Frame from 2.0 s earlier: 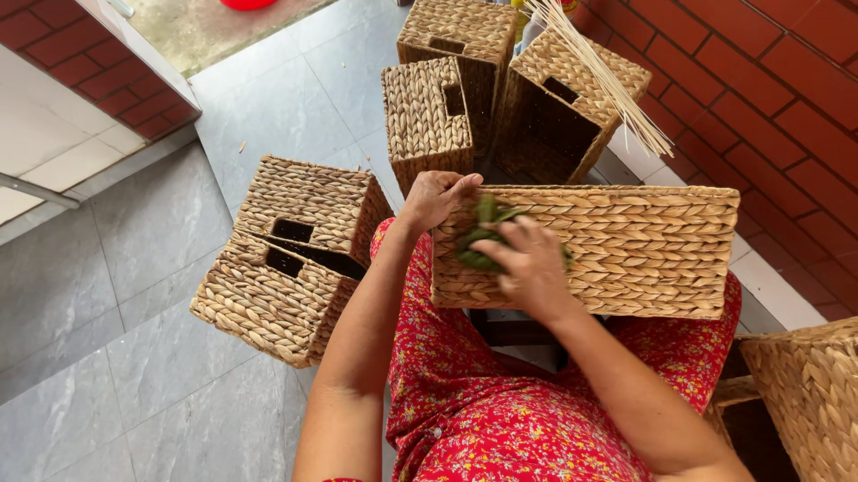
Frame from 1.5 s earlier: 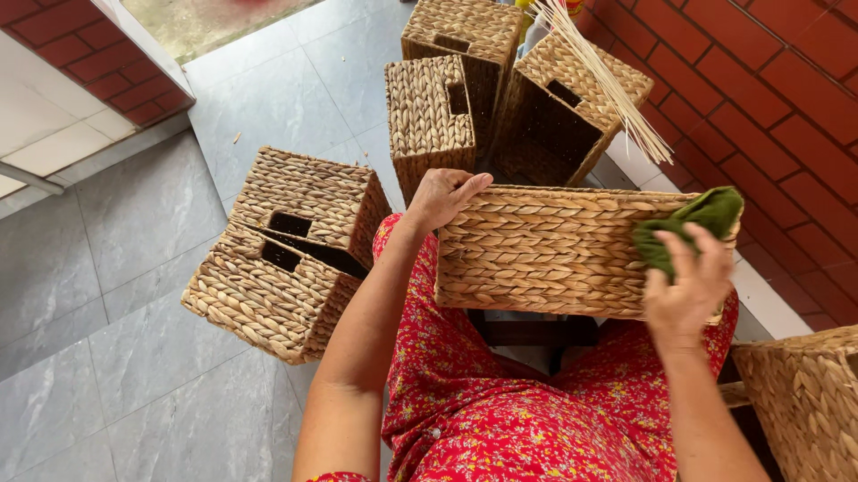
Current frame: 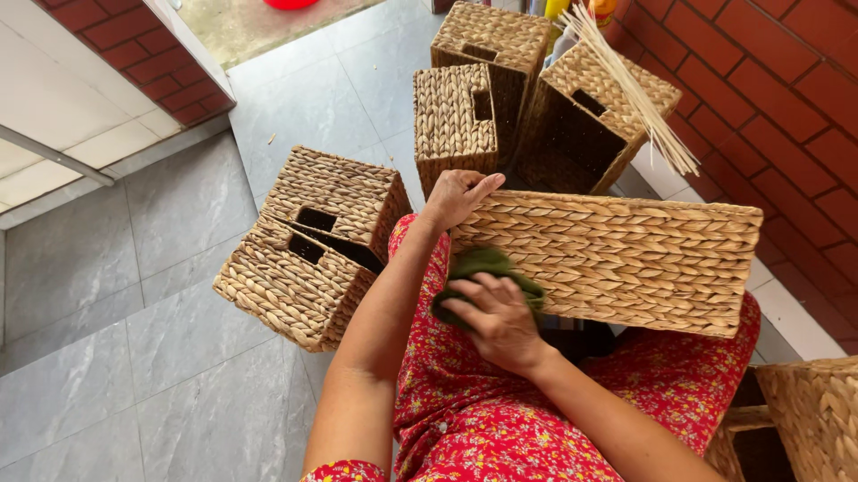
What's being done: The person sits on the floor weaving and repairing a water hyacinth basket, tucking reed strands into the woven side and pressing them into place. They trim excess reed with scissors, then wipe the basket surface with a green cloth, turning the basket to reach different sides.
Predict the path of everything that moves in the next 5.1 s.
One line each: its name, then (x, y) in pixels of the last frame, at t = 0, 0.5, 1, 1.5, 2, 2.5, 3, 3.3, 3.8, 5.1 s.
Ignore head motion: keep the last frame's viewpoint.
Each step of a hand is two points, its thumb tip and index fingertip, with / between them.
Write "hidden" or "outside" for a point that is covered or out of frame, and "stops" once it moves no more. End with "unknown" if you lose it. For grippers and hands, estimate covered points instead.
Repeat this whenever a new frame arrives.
green cloth: (483, 283) (702, 293) (514, 279) (615, 281) (784, 301) (644, 257) (469, 256) (580, 246) (629, 251) (475, 273)
left hand: (503, 177)/(489, 185) (507, 178)/(498, 183) (503, 175)/(490, 185) (505, 179)/(493, 188) (502, 180)/(492, 187) (504, 185)/(495, 192) (494, 192)/(477, 204) (495, 191)/(478, 201) (500, 188)/(474, 210) (509, 193)/(488, 199)
right hand: (471, 322)/(452, 301) (695, 323)/(694, 299) (493, 321)/(480, 287) (626, 319)/(614, 293) (813, 294)/(816, 269) (618, 278)/(641, 248) (457, 297)/(456, 261) (575, 271)/(582, 250) (609, 274)/(620, 252) (474, 308)/(456, 293)

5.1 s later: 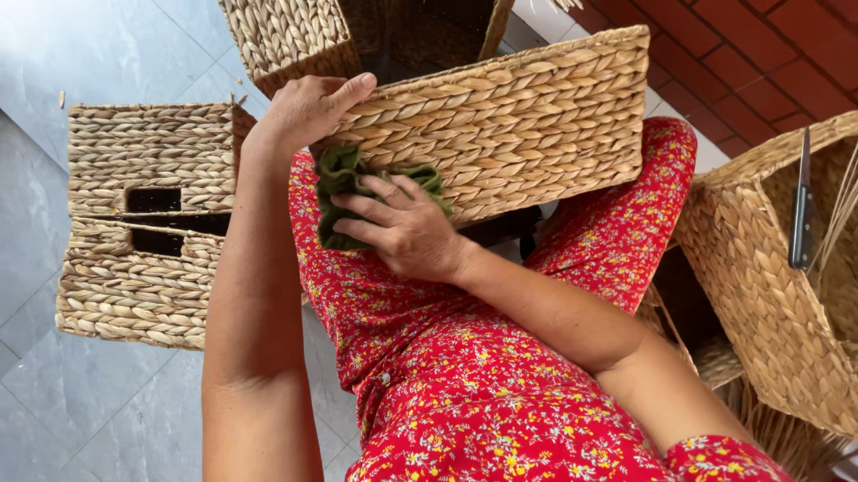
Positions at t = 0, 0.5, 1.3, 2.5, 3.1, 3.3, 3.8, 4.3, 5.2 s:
green cloth: (362, 194) (596, 137) (499, 171) (603, 74) (420, 106) (610, 68) (363, 174) (569, 144) (458, 184)
left hand: (370, 82)/(352, 96) (377, 84)/(357, 93) (366, 83)/(352, 91) (363, 74)/(360, 91) (357, 66)/(353, 93) (373, 78)/(366, 89) (374, 84)/(361, 90) stops
right hand: (376, 233)/(348, 224) (600, 193)/(579, 164) (527, 211)/(509, 193) (573, 119)/(581, 87) (450, 161)/(425, 132) (584, 127)/(576, 93) (371, 232)/(346, 208) (573, 194)/(554, 167) (495, 231)/(476, 211)

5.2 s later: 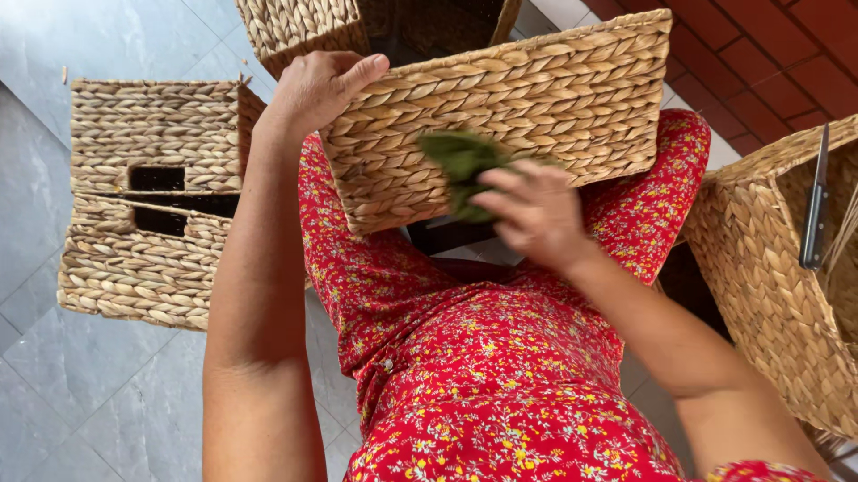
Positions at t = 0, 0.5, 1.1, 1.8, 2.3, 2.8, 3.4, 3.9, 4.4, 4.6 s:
green cloth: (466, 171) (442, 168) (561, 108) (432, 108) (665, 47) (389, 111) (642, 53) (368, 157) (560, 124) (596, 112)
left hand: (385, 65)/(366, 70) (376, 64)/(359, 73) (371, 60)/(357, 66) (370, 57)/(355, 62) (375, 57)/(368, 59) (361, 36)/(370, 54) (376, 44)/(368, 54) stops
right hand: (502, 220)/(484, 199) (438, 226)/(417, 198) (563, 145)/(569, 120) (408, 165)/(398, 127) (629, 84)/(642, 51) (371, 159)/(353, 121) (611, 116)/(609, 81) (364, 213)/(344, 187) (570, 172)/(554, 142) (565, 166)/(572, 134)

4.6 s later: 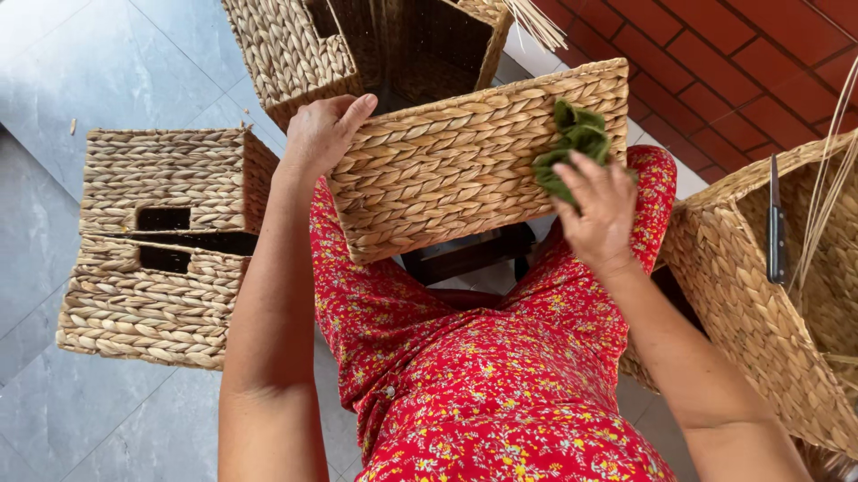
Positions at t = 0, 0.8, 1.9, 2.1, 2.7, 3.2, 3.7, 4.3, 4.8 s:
green cloth: (574, 150) (458, 196) (468, 190) (584, 136) (392, 170) (582, 94) (363, 155) (578, 90) (384, 169)
right hand: (550, 199)/(553, 170) (493, 229)/(466, 217) (500, 221)/(473, 208) (579, 177)/(574, 147) (419, 215)/(391, 200) (546, 138)/(557, 110) (387, 194)/(357, 177) (541, 146)/(549, 113) (405, 214)/(376, 199)

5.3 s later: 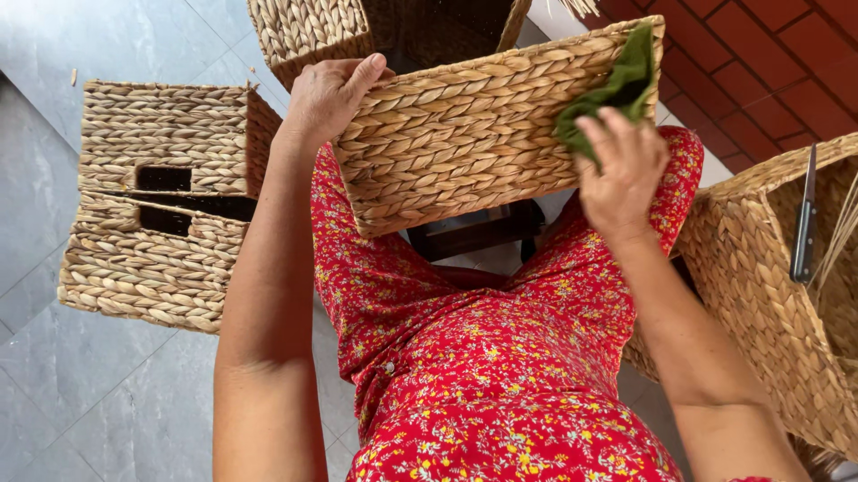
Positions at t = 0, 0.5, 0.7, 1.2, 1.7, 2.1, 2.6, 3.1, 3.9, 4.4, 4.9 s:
rectangular woven water hyacinth basket: (496, 129) (499, 121) (502, 125) (497, 126) (496, 125) (487, 119) (483, 132) (592, 69) (544, 149) (553, 147) (543, 150)
green cloth: (610, 96) (378, 204) (436, 184) (528, 147) (447, 176) (645, 115) (633, 165) (776, 152) (715, 169) (501, 153) (469, 161)
left hand: (381, 59)/(382, 74) (379, 60)/(379, 73) (379, 62)/(380, 73) (378, 58)/(377, 70) (371, 61)/(371, 72) (395, 49)/(394, 48) (643, 31)/(600, 48) outside (409, 58)/(427, 87) (410, 63)/(402, 111) (398, 68)/(393, 115)
right hand: (578, 158)/(576, 127) (387, 248)/(364, 240) (470, 229)/(448, 219) (510, 213)/(494, 189) (478, 216)/(452, 210) (633, 145)/(638, 104) (638, 168)/(646, 131) (806, 145)/(843, 98) (703, 196)/(730, 140) (515, 224)/(506, 189) (457, 246)/(452, 214)

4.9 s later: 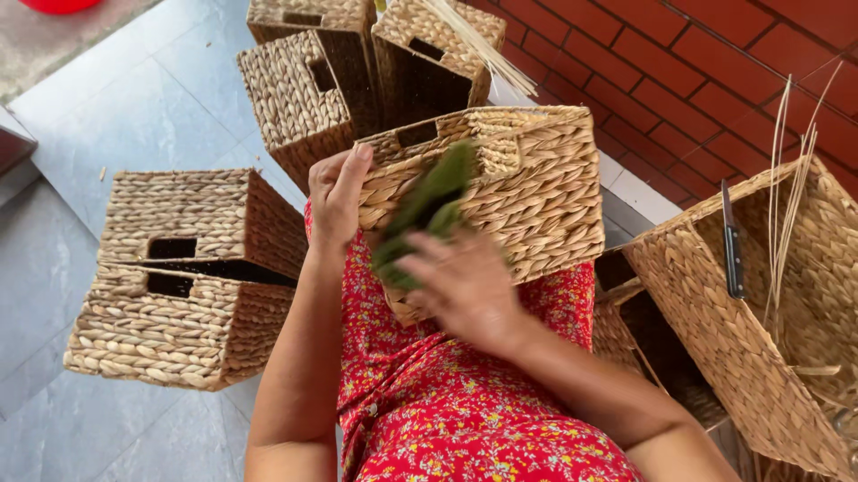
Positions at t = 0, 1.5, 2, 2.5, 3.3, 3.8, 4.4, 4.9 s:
green cloth: (424, 217) (493, 203) (491, 196) (490, 192) (424, 234) (517, 194) (516, 196) (388, 253)
right hand: (420, 291)/(411, 261) (478, 250)/(481, 221) (478, 248)/(480, 219) (479, 246)/(480, 217) (442, 288)/(430, 264) (493, 254)/(494, 224) (515, 244)/(512, 214) (401, 312)/(380, 286)

